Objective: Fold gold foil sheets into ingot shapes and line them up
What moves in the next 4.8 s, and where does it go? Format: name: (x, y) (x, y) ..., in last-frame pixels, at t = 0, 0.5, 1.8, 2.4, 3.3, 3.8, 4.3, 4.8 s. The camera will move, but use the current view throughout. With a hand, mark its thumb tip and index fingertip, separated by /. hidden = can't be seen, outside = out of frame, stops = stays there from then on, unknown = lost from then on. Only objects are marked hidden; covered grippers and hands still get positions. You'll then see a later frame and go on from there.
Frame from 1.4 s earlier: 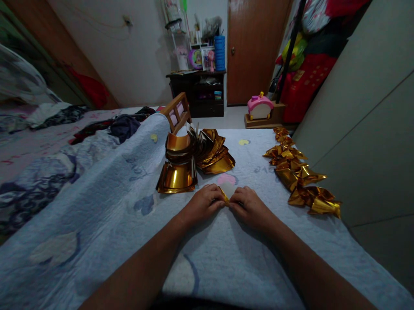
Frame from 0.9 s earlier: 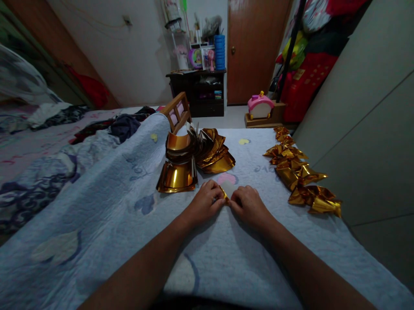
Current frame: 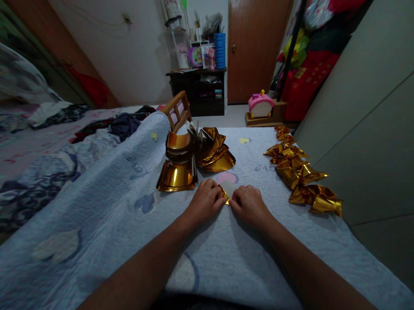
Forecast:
gold foil sheet with white backing: (224, 196) (224, 196) (225, 197) (225, 197) (226, 199) (226, 191) (229, 183) (230, 196)
left hand: (225, 199)/(222, 201) (225, 198)/(222, 200) (223, 197)/(222, 195) (222, 198)/(222, 194) (220, 198)/(223, 195) (224, 199)/(224, 181) (228, 191)/(215, 171) (228, 191)/(228, 182)
right hand: (231, 199)/(234, 204) (230, 199)/(234, 202) (229, 198)/(230, 194) (227, 198)/(230, 192) (234, 194)/(239, 187) (232, 195)/(233, 194) (231, 190)/(238, 174) (233, 188)/(234, 180)

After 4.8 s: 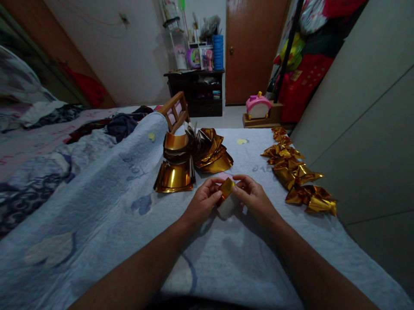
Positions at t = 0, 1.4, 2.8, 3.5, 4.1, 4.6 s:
gold foil sheet with white backing: (227, 196) (228, 202) (229, 205) stops
left hand: (225, 192)/(225, 183) (225, 198)/(228, 197) (224, 200)/(226, 201) stops
right hand: (231, 188)/(231, 181) (235, 194)/(233, 193) (232, 197)/(229, 198) (231, 200)/(228, 202) (234, 198)/(229, 198) (234, 198)/(231, 203)

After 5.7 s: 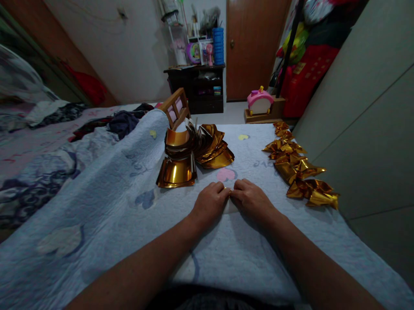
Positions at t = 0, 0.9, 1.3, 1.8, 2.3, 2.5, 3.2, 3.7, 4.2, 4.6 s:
right hand: (230, 196)/(232, 200) (236, 186)/(233, 176) (233, 188)/(231, 176) (232, 188)/(230, 176) (238, 191)/(230, 173) (240, 192)/(232, 174) (237, 193)/(235, 193) (240, 193)/(236, 194) (242, 193)/(239, 196) (242, 188)/(240, 191)

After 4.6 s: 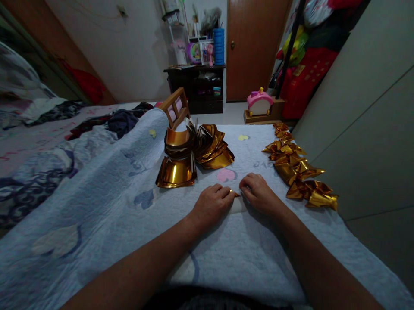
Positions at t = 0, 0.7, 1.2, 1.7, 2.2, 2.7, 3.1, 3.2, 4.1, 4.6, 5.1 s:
right hand: (242, 189)/(240, 191) (239, 190)/(238, 190) (239, 189)/(238, 187) (240, 190)/(239, 187) (244, 197)/(239, 193) (243, 196)/(238, 193) (245, 198)/(236, 192) (243, 197)/(234, 194) (251, 205)/(235, 199) (243, 193)/(236, 197) (236, 200)/(230, 197)

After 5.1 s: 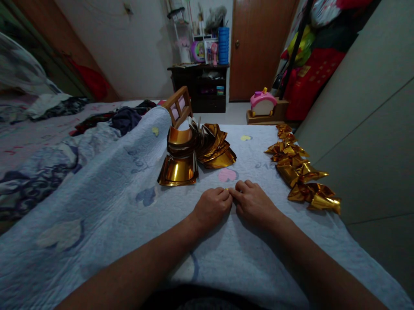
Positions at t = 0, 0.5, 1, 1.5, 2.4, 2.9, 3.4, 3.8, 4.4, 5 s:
gold foil sheet with white backing: (232, 202) (229, 198) (228, 199) (230, 202) (231, 188) (230, 194) (228, 191) stops
left hand: (230, 201)/(230, 202) (224, 193)/(229, 191) (225, 195)/(223, 196) (230, 196)/(235, 196) (229, 185)/(232, 178) (227, 194)/(234, 186) (226, 194)/(229, 190) (226, 196)/(232, 193) (227, 199)/(233, 193) (227, 200)/(232, 193)
right hand: (237, 200)/(231, 198) (235, 191)/(234, 195) (235, 195)/(233, 194) (235, 192)/(236, 189) (241, 194)/(233, 180) (239, 204)/(231, 203) (229, 199)/(225, 200) (230, 196)/(231, 198) stops

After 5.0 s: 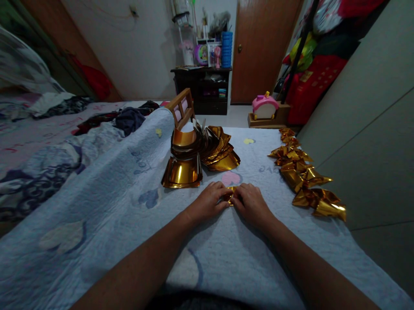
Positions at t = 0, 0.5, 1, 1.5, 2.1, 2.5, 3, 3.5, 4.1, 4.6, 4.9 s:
gold foil sheet with white backing: (230, 196) (231, 197) (231, 197) (231, 197) (231, 197) (231, 196) (233, 197) (235, 199) stops
left hand: (231, 203)/(236, 196) (230, 204)/(235, 195) (231, 201)/(236, 196) (231, 205)/(234, 197) (232, 205)/(234, 196) (231, 204)/(234, 197) (229, 204)/(235, 195) (226, 203)/(230, 196) (230, 203)/(235, 203) (234, 208)/(240, 202) (235, 210)/(239, 205)
right hand: (233, 198)/(234, 199) (233, 198)/(234, 200) (233, 198)/(234, 200) (233, 200)/(234, 199) (232, 200)/(234, 196) (237, 199)/(242, 189) (242, 194)/(237, 185) (242, 194)/(240, 195) (243, 197)/(239, 198) (244, 196)/(237, 195) (246, 196)/(238, 188)

